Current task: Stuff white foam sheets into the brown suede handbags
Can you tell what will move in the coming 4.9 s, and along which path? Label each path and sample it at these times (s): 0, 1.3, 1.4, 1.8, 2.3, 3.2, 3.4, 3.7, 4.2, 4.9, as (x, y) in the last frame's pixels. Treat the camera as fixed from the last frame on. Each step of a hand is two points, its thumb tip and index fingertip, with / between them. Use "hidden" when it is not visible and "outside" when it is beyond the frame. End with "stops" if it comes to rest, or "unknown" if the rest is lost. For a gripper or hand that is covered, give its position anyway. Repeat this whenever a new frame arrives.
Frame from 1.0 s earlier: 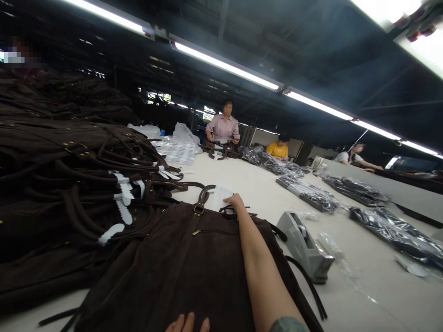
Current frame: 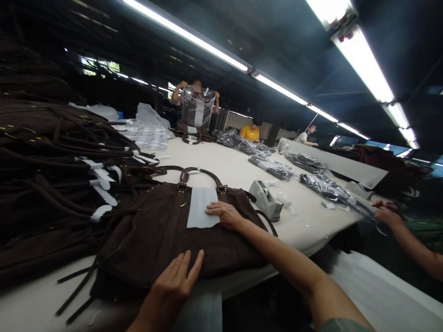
white foam sheet: (203, 207) (206, 211) (204, 210) (206, 236) (203, 235) (200, 235) (201, 236) (200, 235) (201, 236) (200, 224)
left hand: (179, 274)/(202, 255) (207, 228)/(214, 218) (207, 228)/(215, 220) (210, 246)/(214, 226) (200, 220)/(201, 232) (201, 206)/(196, 213) (204, 205)/(203, 204) (209, 215)/(206, 207) (215, 220)/(212, 207) (206, 223)/(211, 219)
right hand: (216, 218)/(204, 213) outside outside (221, 245)/(222, 254) (211, 226)/(221, 233) (213, 212)/(219, 201) (213, 212)/(214, 205) (214, 208)/(218, 202) (209, 198)/(215, 197) (264, 184)/(264, 185)

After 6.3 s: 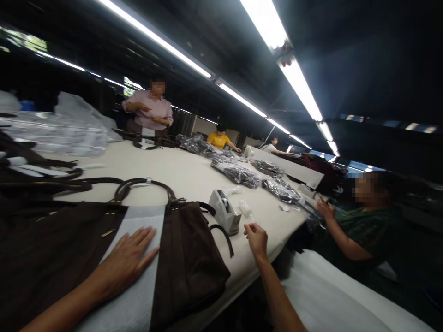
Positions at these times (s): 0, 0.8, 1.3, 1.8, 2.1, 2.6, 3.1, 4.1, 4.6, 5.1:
white foam sheet: (133, 267) (119, 284) (121, 284) (123, 284) (131, 274) (140, 256) (139, 258) (124, 288) (120, 287) (127, 287)
piece of clear tape: (243, 228) (153, 218) (155, 222) (154, 227) hidden hidden hidden hidden hidden hidden
piece of clear tape: hidden hidden hidden hidden hidden hidden (233, 206) (198, 214) (140, 221) (141, 229)
left hand: (155, 249)/(157, 231) (158, 248)/(158, 229) (158, 248)/(157, 229) (158, 248)/(158, 230) (156, 250)/(158, 231) (151, 249)/(159, 235) (149, 249)/(158, 234) (157, 249)/(158, 231) (131, 243)/(139, 240) (132, 246)/(141, 242)
right hand: (243, 222)/(244, 228) (153, 207)/(154, 212) (153, 212)/(155, 215) (149, 228)/(157, 229) (206, 194)/(207, 199) (232, 207)/(235, 213) (232, 206)/(234, 208) (198, 211)/(199, 215) (136, 209)/(139, 212) (135, 216)/(138, 221)

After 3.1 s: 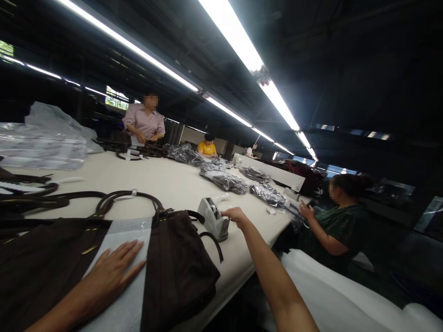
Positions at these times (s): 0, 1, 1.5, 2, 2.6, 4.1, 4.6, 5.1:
white foam sheet: (123, 275) (103, 307) (90, 312) (97, 313) (114, 288) (90, 314) (93, 318) (83, 329)
piece of clear tape: (221, 214) (186, 223) (124, 236) (126, 244) hidden hidden hidden hidden
piece of clear tape: hidden hidden hidden hidden hidden (127, 232) (118, 245) (106, 255)
left hand: (134, 265)/(144, 249) (144, 263)/(144, 245) (115, 260)/(123, 256) (116, 263)/(126, 258) (119, 258)/(122, 255) (113, 267)/(122, 261) (113, 268)/(122, 261) (108, 272)/(118, 265)
right hand: (220, 213)/(223, 215) (187, 220)/(188, 224) (121, 223)/(123, 227) (118, 232)/(122, 236) (223, 207)/(226, 212) (130, 224)/(134, 227) (108, 230)/(111, 234) (98, 261)/(110, 259)

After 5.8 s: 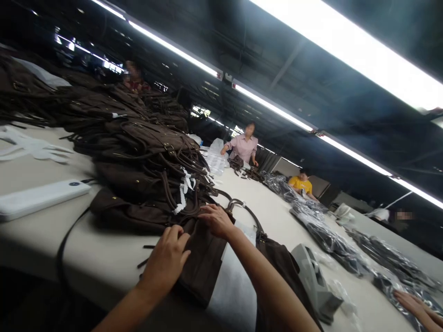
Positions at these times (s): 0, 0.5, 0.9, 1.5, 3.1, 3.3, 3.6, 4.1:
brown suede handbag: (225, 275) (225, 275) (226, 290) (230, 293) (225, 284) (234, 290) (235, 293) (242, 292)
left hand: (185, 250)/(189, 241) (193, 244)/(193, 250) (180, 266)/(182, 266) (178, 270)/(176, 293) (182, 244)/(190, 236) (186, 240)/(197, 234) (189, 234)/(193, 227) (202, 242)/(207, 242)
right hand: (209, 224)/(199, 217) (215, 224)/(202, 224) (208, 234)/(204, 240) (206, 230)/(202, 236) (212, 221)/(208, 224) (199, 242)/(208, 226) (207, 244)/(208, 226) (197, 252)/(207, 225)

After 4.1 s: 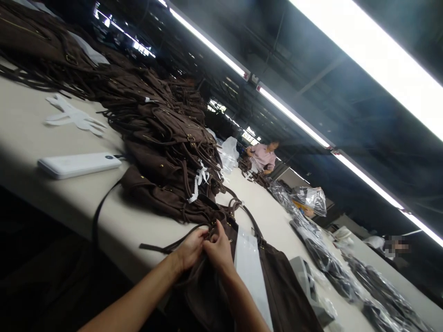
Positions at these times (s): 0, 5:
brown suede handbag: (246, 286) (231, 255)
right hand: (207, 241)/(218, 218) (190, 224)/(191, 226)

